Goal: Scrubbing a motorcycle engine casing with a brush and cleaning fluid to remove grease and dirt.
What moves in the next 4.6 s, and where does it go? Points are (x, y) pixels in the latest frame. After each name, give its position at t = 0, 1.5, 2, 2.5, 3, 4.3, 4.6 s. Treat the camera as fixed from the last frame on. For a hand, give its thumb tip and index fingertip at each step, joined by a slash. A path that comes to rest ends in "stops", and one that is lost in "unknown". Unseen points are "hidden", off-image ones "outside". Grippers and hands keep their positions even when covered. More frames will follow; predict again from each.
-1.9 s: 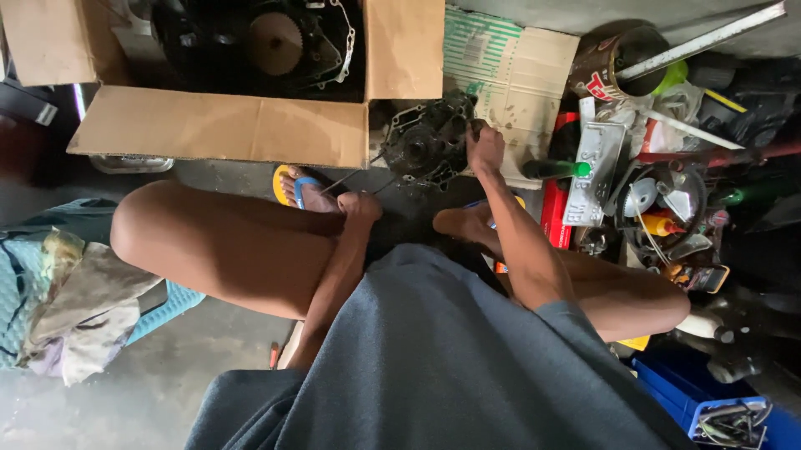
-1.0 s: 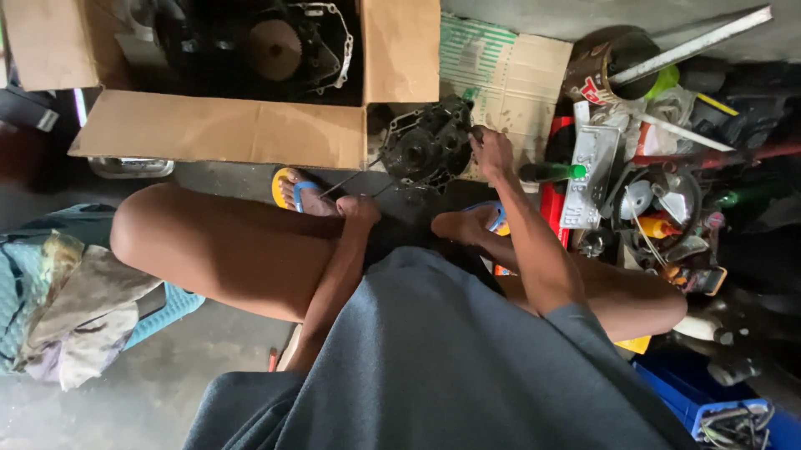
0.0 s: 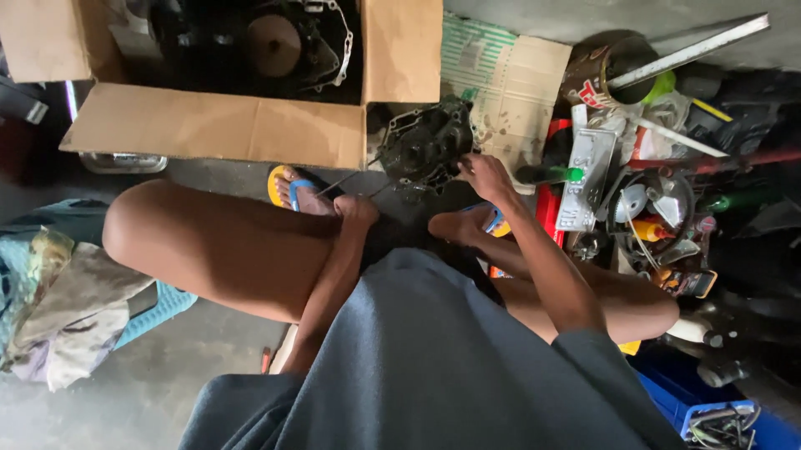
small dark cleaning brush: (461, 162) (456, 181) (435, 193) (475, 174) (460, 174) (463, 192) (464, 180)
left hand: (366, 202)/(363, 196) (369, 214)/(364, 213) stops
right hand: (459, 165)/(461, 166) (451, 188)/(454, 180) (435, 198)/(438, 194) (487, 165)/(483, 177) (464, 166)/(463, 169) (481, 181)/(498, 193) (476, 178)/(480, 188)

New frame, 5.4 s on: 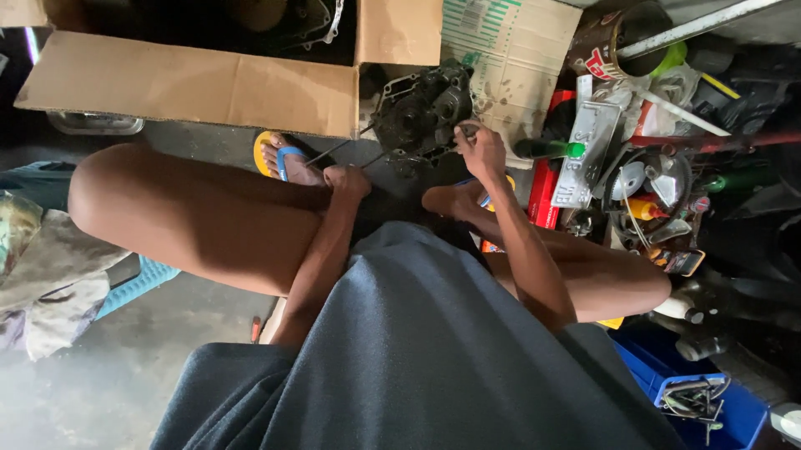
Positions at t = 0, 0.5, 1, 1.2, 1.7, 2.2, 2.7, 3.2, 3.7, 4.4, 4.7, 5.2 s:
small dark cleaning brush: (458, 132) (445, 140) (440, 153) (436, 164) (449, 155) (478, 147) (448, 166) (438, 159) (484, 149) (441, 170) (454, 156) (476, 148)
right hand: (453, 126)/(461, 147) (440, 142)/(441, 135) (449, 173)/(442, 162) (445, 183)/(438, 173) (459, 166)/(456, 155) (475, 152)/(478, 141) (449, 180)/(450, 168) (443, 162)/(441, 156) (493, 138)/(494, 137) (440, 178)/(443, 167) (466, 155)/(460, 166) (478, 138)/(485, 155)

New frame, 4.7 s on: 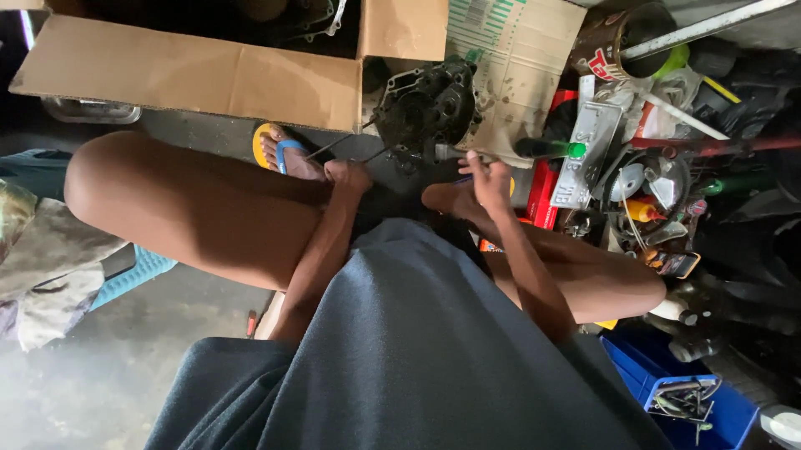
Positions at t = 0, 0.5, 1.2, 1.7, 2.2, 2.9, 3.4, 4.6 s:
small dark cleaning brush: (456, 154) (477, 146) (504, 120) (497, 101) (492, 101) (497, 99) (490, 95) (495, 102)
right hand: (468, 153)/(461, 164) (479, 136)/(486, 154) (508, 126)/(510, 118) (501, 118)/(501, 100) (499, 120)/(497, 110) (505, 107)/(514, 93) (493, 106)/(496, 96) (499, 116)/(503, 119)

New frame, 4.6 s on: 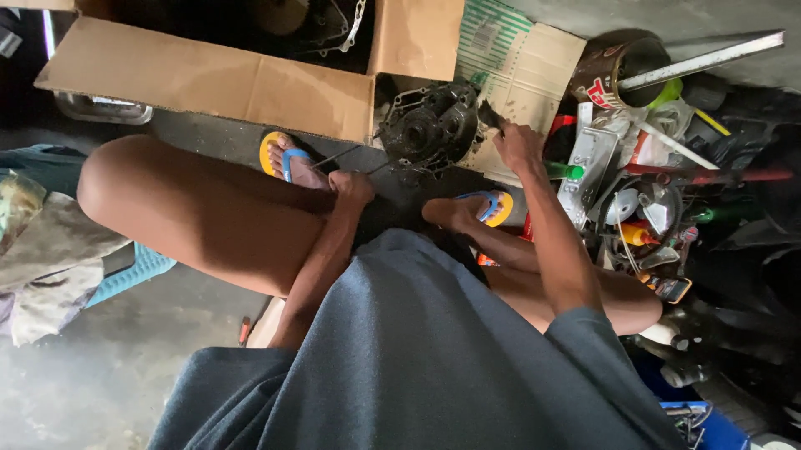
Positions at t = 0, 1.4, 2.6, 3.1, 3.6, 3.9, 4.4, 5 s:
small dark cleaning brush: (494, 119) (484, 117) (434, 173) (429, 173) (479, 161) (485, 147) (446, 172) (420, 174)
right hand: (498, 132)/(501, 136) (491, 140)/(491, 124) (444, 195)/(443, 178) (436, 181)/(436, 173) (480, 167)/(485, 163) (488, 161)/(494, 169) (449, 192)/(449, 178) (428, 190)/(422, 175)

